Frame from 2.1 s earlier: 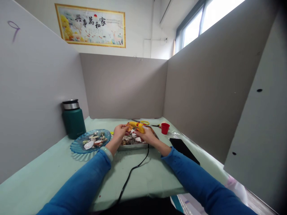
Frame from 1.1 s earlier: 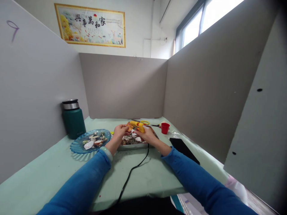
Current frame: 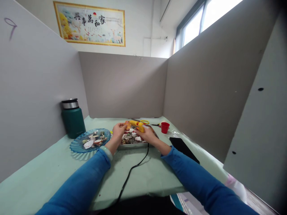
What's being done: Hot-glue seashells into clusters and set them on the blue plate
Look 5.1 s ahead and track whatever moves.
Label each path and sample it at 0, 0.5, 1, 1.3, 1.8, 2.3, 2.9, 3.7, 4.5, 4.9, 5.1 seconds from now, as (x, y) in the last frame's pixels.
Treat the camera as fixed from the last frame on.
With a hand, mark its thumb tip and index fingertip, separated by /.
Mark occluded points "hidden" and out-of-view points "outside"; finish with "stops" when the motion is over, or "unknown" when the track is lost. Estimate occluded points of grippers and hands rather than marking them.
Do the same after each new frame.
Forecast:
yellow hot glue gun: (138, 125) (138, 125) (138, 125) (138, 125) (138, 125) (137, 126) (142, 121) (146, 120) stops
orange seashell cluster: (127, 125) (127, 125) (129, 127) (129, 127) (129, 127) (129, 128) (135, 129) stops
left hand: (129, 124)/(126, 124) (127, 124)/(126, 124) (129, 126)/(128, 125) (130, 126)/(128, 125) (130, 126)/(128, 125) (130, 125)/(128, 125) (138, 125)/(134, 127) (140, 128)/(138, 129) stops
right hand: (134, 131)/(137, 132) (134, 131)/(136, 132) (134, 131)/(136, 132) (134, 131)/(136, 132) (134, 131)/(136, 132) (133, 132)/(136, 133) (139, 127)/(140, 126) (141, 126)/(142, 124) stops

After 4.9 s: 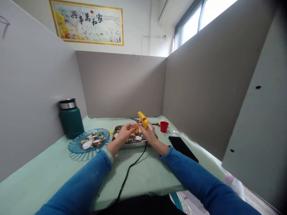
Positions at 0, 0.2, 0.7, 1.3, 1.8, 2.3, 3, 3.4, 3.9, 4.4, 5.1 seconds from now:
yellow hot glue gun: (143, 119) (144, 119) (144, 120) (143, 120) (143, 120) (143, 120) (142, 121) (142, 120) (139, 122) (137, 124) (137, 124)
orange seashell cluster: (136, 128) (136, 128) (136, 128) (136, 129) (136, 129) (136, 129) (135, 130) (135, 130) (126, 127) stops
left hand: (139, 127)/(137, 127) (139, 128)/(136, 127) (139, 128)/(136, 128) (139, 128)/(136, 127) (139, 126)/(138, 126) (138, 126)/(137, 126) (138, 126)/(136, 127) (138, 126)/(136, 126) (127, 121)/(126, 122) stops
right hand: (141, 126)/(141, 123) (141, 125)/(141, 123) (141, 125)/(141, 123) (140, 125)/(140, 123) (140, 125)/(140, 123) (140, 125)/(140, 123) (139, 126)/(139, 125) (139, 126)/(139, 124) (134, 128)/(136, 131) stops

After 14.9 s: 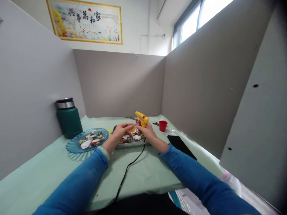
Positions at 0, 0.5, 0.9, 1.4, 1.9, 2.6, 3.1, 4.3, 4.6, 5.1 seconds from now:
yellow hot glue gun: (143, 118) (143, 118) (143, 119) (142, 119) (142, 118) (143, 119) (136, 123) stops
orange seashell cluster: (132, 128) (132, 129) (133, 129) (133, 129) (133, 129) (129, 128) (125, 126) stops
left hand: (134, 125)/(134, 125) (134, 126)/(135, 125) (135, 128)/(135, 126) (136, 128)/(135, 126) (136, 126)/(135, 125) (132, 125)/(131, 124) (127, 122)/(126, 122) stops
right hand: (136, 125)/(137, 122) (137, 125)/(138, 122) (137, 126)/(138, 125) (138, 126)/(138, 124) (138, 126)/(138, 123) (137, 123)/(138, 124) (132, 129)/(133, 130) (131, 130)/(132, 131) stops

